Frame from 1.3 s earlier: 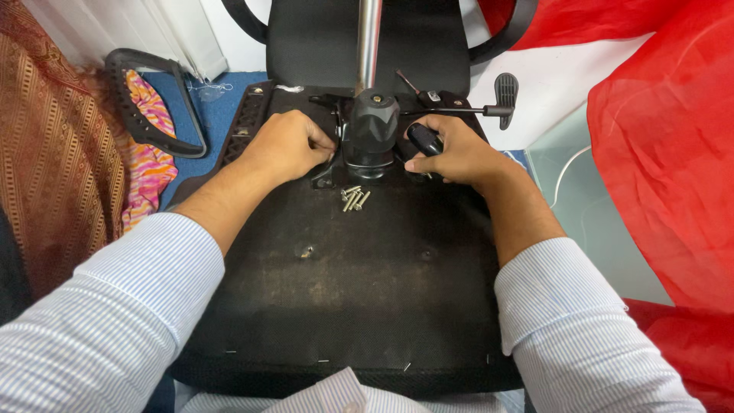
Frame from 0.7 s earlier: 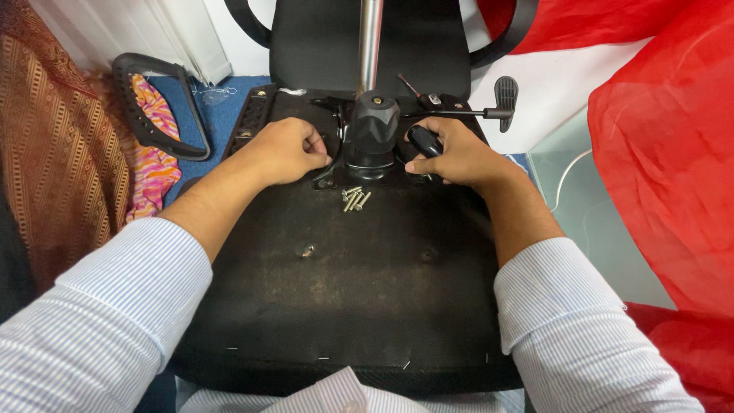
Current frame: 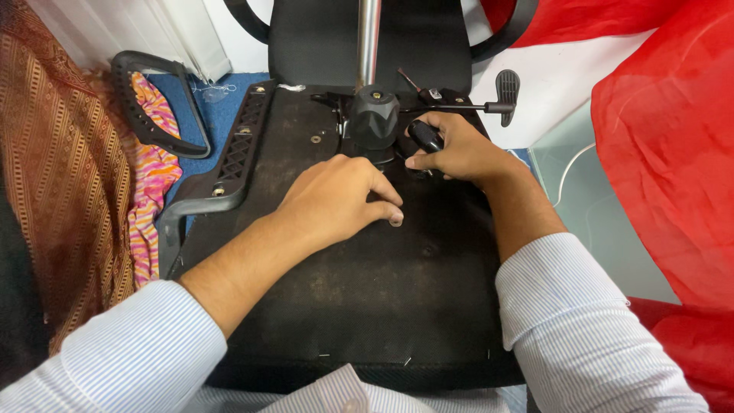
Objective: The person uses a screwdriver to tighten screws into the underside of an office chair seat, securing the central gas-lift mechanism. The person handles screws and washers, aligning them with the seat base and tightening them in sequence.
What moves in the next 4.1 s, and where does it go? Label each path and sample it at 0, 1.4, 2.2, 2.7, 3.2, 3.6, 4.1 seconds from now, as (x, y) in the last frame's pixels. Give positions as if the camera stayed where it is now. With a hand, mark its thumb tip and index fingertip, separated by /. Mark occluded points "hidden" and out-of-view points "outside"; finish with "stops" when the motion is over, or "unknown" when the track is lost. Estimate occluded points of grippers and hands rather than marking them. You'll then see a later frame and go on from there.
black-handled screwdriver: (427, 137) (427, 137) (423, 137) (416, 142) (427, 151) (427, 152) (425, 145)
gas-lift mechanism with black knob and chrome column: (372, 115) (372, 115) (367, 115) (351, 115) (365, 123) (366, 124) (365, 118)
single silver screw: (430, 172) (429, 172) (427, 172) (420, 178) (437, 187) (437, 187) (431, 180)
left hand: (394, 218)/(394, 212) (389, 214)/(388, 208) (370, 140)/(346, 89) (355, 139)/(334, 86) (377, 153)/(348, 97) (393, 137)/(363, 107) (392, 132)/(363, 101)
right hand: (407, 166)/(410, 141) (408, 165)/(409, 140) (404, 167)/(399, 135) (400, 172)/(392, 142) (417, 184)/(404, 163) (419, 187)/(407, 167) (408, 175)/(400, 155)

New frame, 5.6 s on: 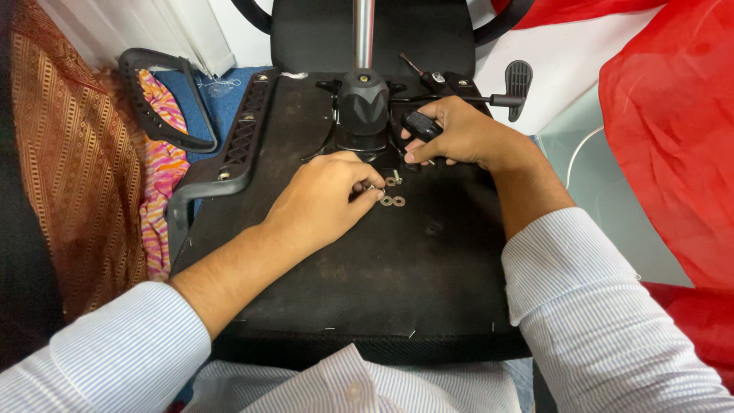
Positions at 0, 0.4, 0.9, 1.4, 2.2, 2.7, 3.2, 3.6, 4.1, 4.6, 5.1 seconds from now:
bunch of silver screws: (373, 187) (389, 182) (367, 199) (371, 198) (367, 203) (367, 182) (364, 179) (370, 179) (365, 183) stops
left hand: (377, 194)/(378, 187) (402, 200)/(397, 172) (391, 208)/(376, 204) (390, 183)/(370, 182) (380, 176)/(352, 193) (367, 156)/(352, 174) (345, 187)/(356, 157) (353, 179)/(365, 162) (331, 132)/(329, 124) (369, 98)/(362, 85) (371, 105)/(362, 85)
right hand: (408, 160)/(405, 141) (406, 162)/(403, 145) (408, 167)/(405, 148) (408, 164)/(407, 146) (407, 162)/(407, 146) (408, 161)/(408, 144) (409, 159)/(410, 142) (408, 159)/(409, 142) (408, 160)/(408, 144) (406, 166)/(404, 148) (408, 171)/(411, 156)

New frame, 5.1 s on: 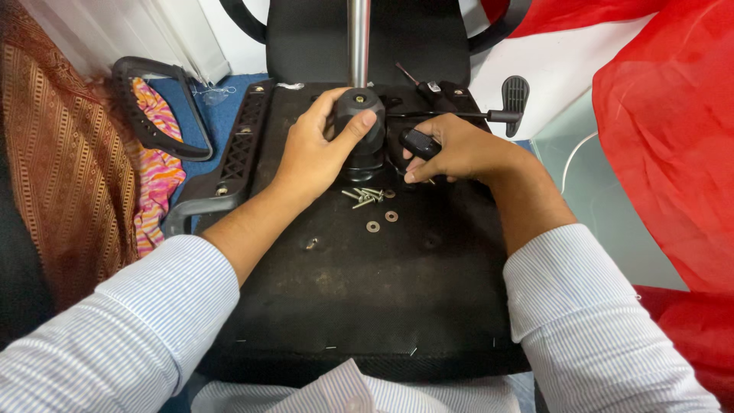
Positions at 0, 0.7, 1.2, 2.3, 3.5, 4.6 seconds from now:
black-handled screwdriver: (422, 145) (440, 124) (433, 127) (411, 102) (410, 99) (419, 102)
gas-lift mechanism with black knob and chrome column: (360, 118) (362, 118) (367, 117) (373, 114) (373, 117) (380, 128)
bunch of silver screws: (364, 196) (364, 196) (364, 196) (385, 192) (376, 215) (363, 229)
single silver screw: (431, 181) (438, 158) hidden hidden hidden hidden
left hand: (371, 116)/(361, 96) (366, 115)/(364, 96) (361, 117)/(361, 97) (392, 209)/(390, 182) (388, 216)/(381, 210) (380, 234)/(374, 228)
right hand: (408, 180)/(410, 164) (415, 149)/(415, 135) (395, 95)/(391, 100) (377, 123)/(389, 119) (372, 127)/(379, 117) (387, 138)/(397, 125)

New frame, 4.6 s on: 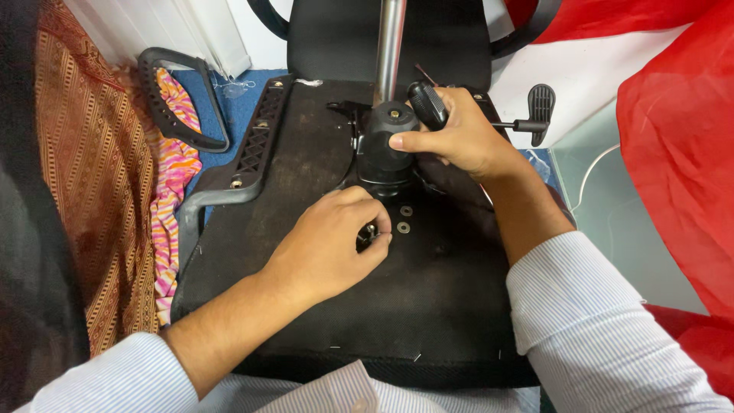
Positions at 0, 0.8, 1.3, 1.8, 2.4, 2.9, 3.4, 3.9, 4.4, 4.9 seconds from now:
black-handled screwdriver: (430, 108) (434, 110) (436, 110) (435, 111) (435, 118) (432, 120) (432, 127) (423, 130) (430, 131) (429, 126)
gas-lift mechanism with black knob and chrome column: (389, 133) (394, 134) (395, 133) (394, 135) (393, 148) (392, 150) (391, 152) (378, 147) (387, 151) (388, 149)
bunch of silver screws: (367, 234) (378, 244) (386, 251) (401, 245) (398, 240) (393, 242) (388, 244) (383, 246) hidden hidden
metal washer: (406, 211) (405, 211) (422, 250) hidden hidden hidden hidden hidden hidden hidden
left hand: (384, 239)/(378, 233) (402, 242)/(405, 211) (413, 266)/(418, 253) (413, 267)/(416, 252) (407, 263)/(412, 248) (400, 261)/(409, 253) (399, 261)/(407, 252) (403, 274)/(412, 258) stops
right hand: (396, 143)/(406, 129) (400, 144)/(417, 136) (401, 143)/(412, 136) (402, 145)/(407, 134) (403, 161)/(417, 143) (400, 164)/(412, 143) (399, 179)/(409, 147) (395, 174)/(406, 154) (407, 178)/(408, 155) (407, 157)/(410, 148)

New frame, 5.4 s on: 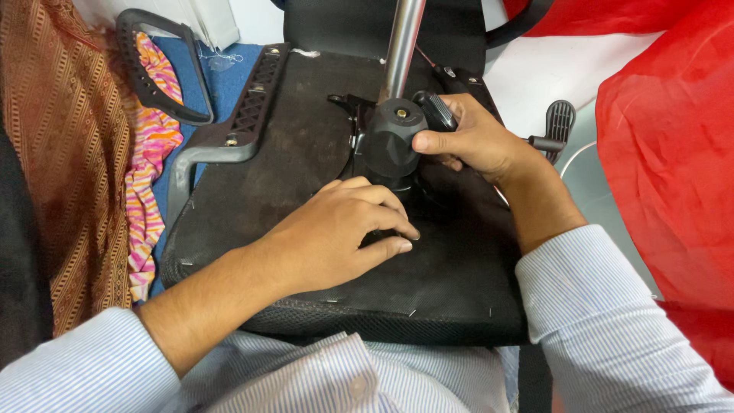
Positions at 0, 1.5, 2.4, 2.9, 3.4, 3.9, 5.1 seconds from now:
black-handled screwdriver: (438, 114) (438, 118) (478, 137) (462, 151) (458, 154) (456, 157) (502, 86)
single silver screw: hidden hidden (453, 170) (441, 204) (432, 205) (430, 209) (440, 196)
left hand: (404, 253)/(406, 242) (398, 189)/(353, 94) (408, 178)/(394, 114) (410, 179)/(396, 113) (407, 175)/(396, 112) (409, 174)/(397, 110) (411, 169)/(391, 98)
right hand: (410, 143)/(414, 136) (409, 149)/(417, 144) (450, 160)/(453, 159) (435, 198)/(449, 173) (433, 202)/(448, 173) (433, 206)/(447, 177) (532, 14)/outside

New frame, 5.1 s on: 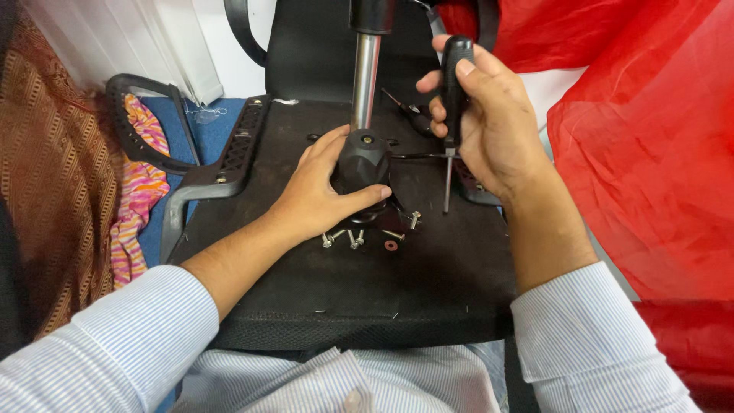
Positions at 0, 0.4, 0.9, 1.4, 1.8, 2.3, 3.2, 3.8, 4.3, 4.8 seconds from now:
left hand: (385, 198)/(362, 136) (384, 197)/(363, 137) (385, 196)/(362, 133) (385, 195)/(367, 137) (385, 193)/(363, 132) (385, 194)/(363, 133) (385, 194)/(365, 136) (387, 195)/(364, 136) (386, 195)/(364, 135) (411, 206)/(360, 132)
right hand: (465, 64)/(440, 44) (483, 60)/(468, 31) (468, 65)/(457, 36) (452, 70)/(468, 38) (481, 63)/(472, 32) (489, 58)/(481, 26) (483, 63)/(480, 31) (481, 61)/(476, 31) (485, 61)/(485, 26) (484, 62)/(487, 29)

